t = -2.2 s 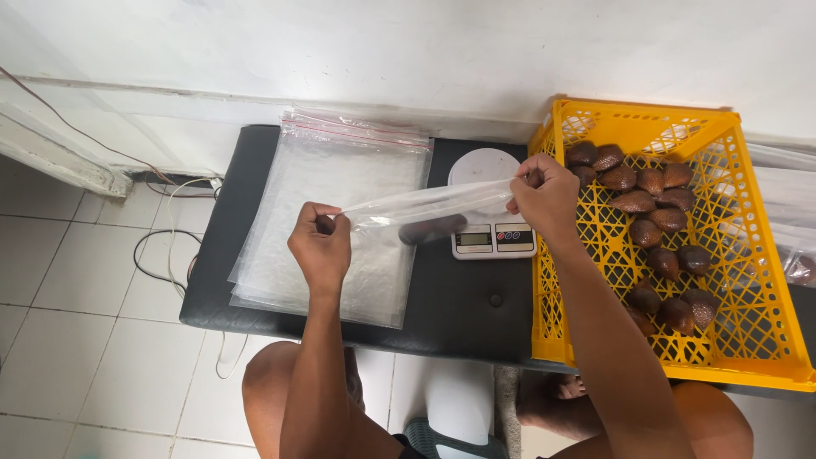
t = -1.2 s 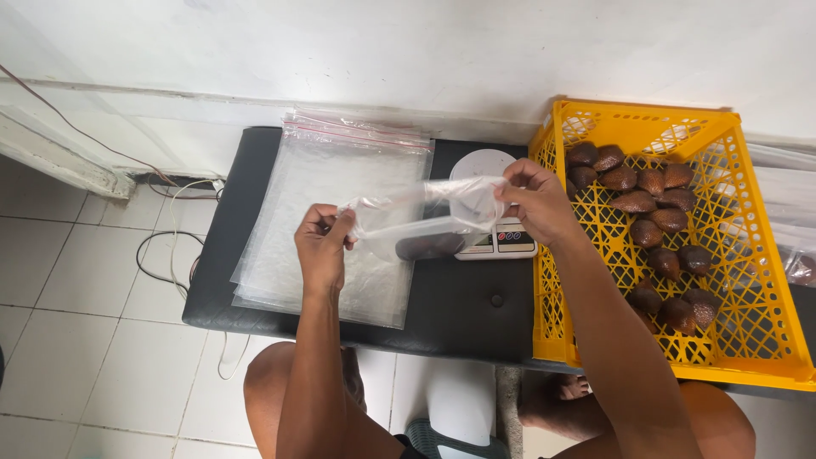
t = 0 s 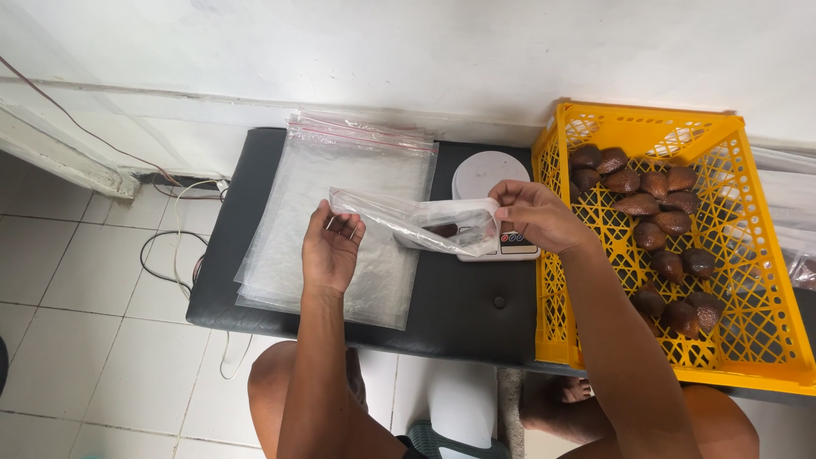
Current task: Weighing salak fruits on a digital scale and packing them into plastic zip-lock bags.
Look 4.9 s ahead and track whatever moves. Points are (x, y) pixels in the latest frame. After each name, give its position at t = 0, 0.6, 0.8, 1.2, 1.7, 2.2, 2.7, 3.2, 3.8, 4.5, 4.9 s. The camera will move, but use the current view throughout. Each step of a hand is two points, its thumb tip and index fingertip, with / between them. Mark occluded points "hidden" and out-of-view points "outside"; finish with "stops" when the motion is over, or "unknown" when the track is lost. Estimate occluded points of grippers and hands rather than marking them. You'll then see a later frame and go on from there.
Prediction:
clear zip-lock bag with salak fruits: (422, 224) (432, 210) (434, 215) (429, 213) (423, 201) (427, 222) (426, 222) (422, 207) (422, 222) (432, 208) (432, 204)
left hand: (324, 205)/(335, 212) (363, 223)/(352, 222) (341, 225)/(334, 227) (337, 224)/(347, 211) (314, 211)/(323, 201) (343, 220)/(332, 219) (330, 233)/(335, 220) (301, 224)/(320, 220) (342, 232)/(343, 227) (342, 234)/(348, 216) (345, 227)/(339, 227)
right hand: (495, 212)/(488, 207) (509, 193)/(508, 180) (531, 185)/(529, 177) (509, 186)/(505, 175) (531, 175)/(520, 172) (503, 195)/(508, 182) (513, 189)/(501, 176) (527, 185)/(511, 176) (493, 203)/(496, 199) (523, 177)/(514, 169) (510, 183)/(514, 178)

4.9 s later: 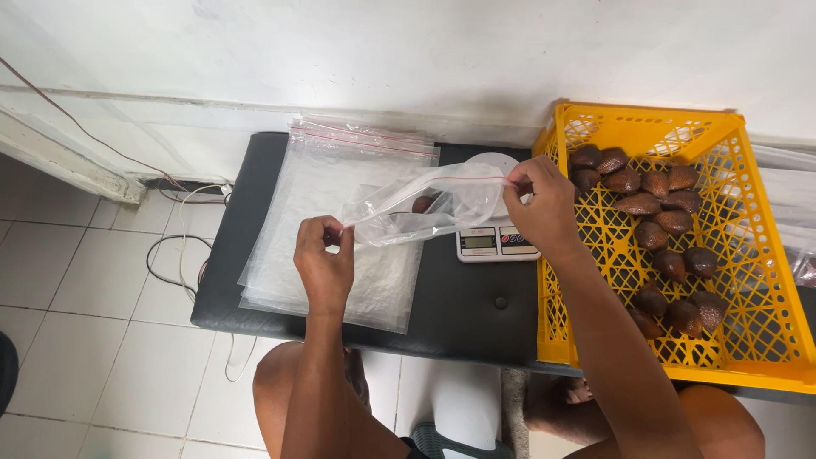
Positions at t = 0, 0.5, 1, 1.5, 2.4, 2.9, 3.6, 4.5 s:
clear zip-lock bag with salak fruits: (431, 205) (432, 210) (438, 208) (428, 199) (424, 223) (424, 221) (424, 220) (421, 242)
left hand: (346, 228)/(340, 229) (348, 235)/(353, 228) (361, 225)/(355, 218) (321, 216)/(323, 199) (323, 235)/(333, 210) (311, 237)/(323, 216) (340, 221)/(326, 223) (307, 208)/(313, 199)
right hand: (509, 183)/(512, 178) (513, 186)/(506, 174) (527, 184)/(519, 169) (550, 170)/(525, 156) (508, 191)/(497, 179) (546, 194)/(511, 172) (512, 192)/(516, 180) (537, 198)/(533, 184)

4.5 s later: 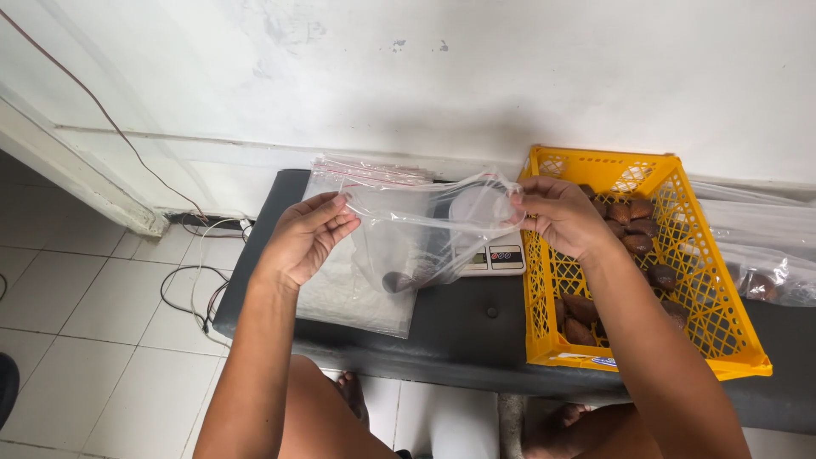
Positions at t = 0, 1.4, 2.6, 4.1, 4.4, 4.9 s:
clear zip-lock bag with salak fruits: (426, 232) (435, 227) (422, 214) (392, 177) (364, 147) (368, 225)
left hand: (340, 201)/(344, 197) (385, 204)/(383, 201) (300, 181)/(302, 176) (274, 127)/(294, 128) (265, 159)/(279, 157) (349, 297)/(352, 283)
right hand: (514, 199)/(510, 190) (499, 180)/(499, 202) (548, 175)/(538, 163) (484, 115)/(484, 117) (485, 139)/(472, 134) (462, 275)/(462, 277)

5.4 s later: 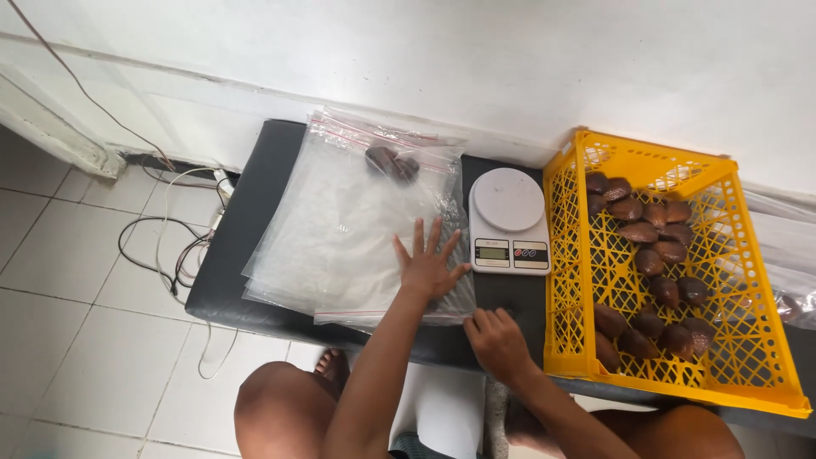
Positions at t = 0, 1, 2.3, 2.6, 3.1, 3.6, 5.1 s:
clear zip-lock bag with salak fruits: (393, 229) (402, 235) (399, 228) (399, 228) (403, 249) (403, 255) (406, 243)
left hand: (471, 264)/(457, 229) (403, 228)/(386, 193) (396, 233)/(369, 209) (360, 249)/(337, 219) (378, 336)/(380, 326) (407, 336)/(411, 327) (396, 322)/(404, 311)
right hand: (471, 320)/(472, 327) (398, 218)/(407, 187) (398, 268)/(411, 235) (418, 307)/(429, 271) (445, 334)/(446, 329) (455, 334)/(450, 327) (456, 328)/(446, 317)

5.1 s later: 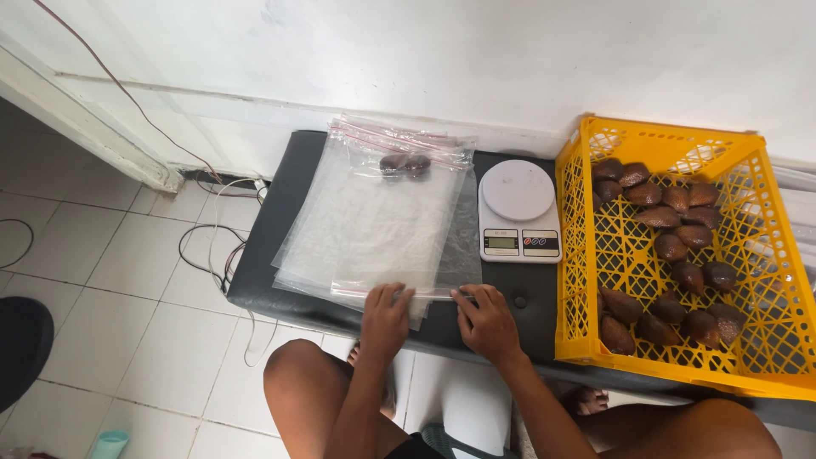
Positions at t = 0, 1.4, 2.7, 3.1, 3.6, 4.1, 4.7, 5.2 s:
left hand: (405, 301)/(412, 290) (419, 305)/(417, 277) (391, 295)/(389, 275) (394, 295)/(375, 274) (384, 293)/(367, 277) (400, 300)/(381, 274) stops
right hand: (462, 306)/(452, 295) (441, 300)/(435, 283) (454, 291)/(447, 275) (451, 294)/(445, 279) (452, 293)/(447, 281) (453, 293)/(446, 281) (438, 300)/(439, 277) (450, 299)/(441, 282)

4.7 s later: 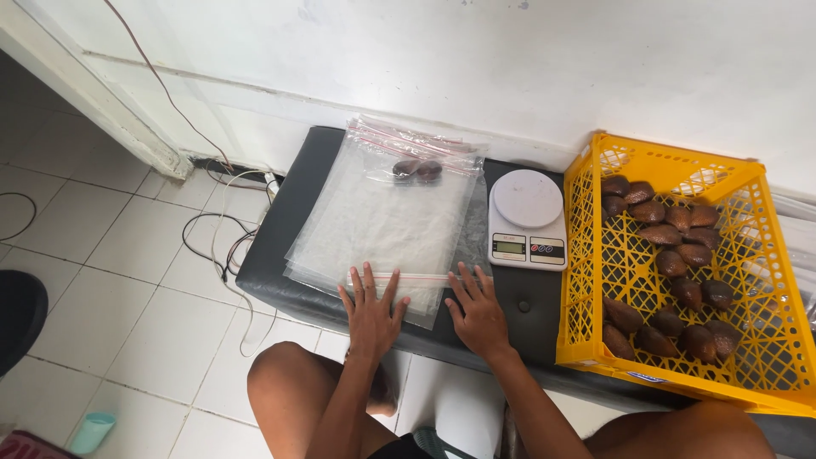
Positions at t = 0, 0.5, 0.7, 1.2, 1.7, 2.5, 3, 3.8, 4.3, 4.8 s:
left hand: (409, 298)/(395, 270) (406, 298)/(397, 271) (398, 292)/(398, 275) (404, 292)/(409, 282) (410, 293)/(412, 281) (395, 294)/(411, 283) (404, 286)/(405, 279) (377, 272)/(382, 271) (380, 272)/(384, 267) (365, 264)/(372, 256)
right hand: (447, 299)/(449, 276) (458, 299)/(451, 281) (465, 297)/(459, 282) (460, 290)/(458, 284) (457, 300)/(454, 282) (460, 298)/(455, 283) (461, 283)/(460, 282) (475, 275)/(465, 277) (473, 275)/(466, 272) (482, 274)/(471, 269)

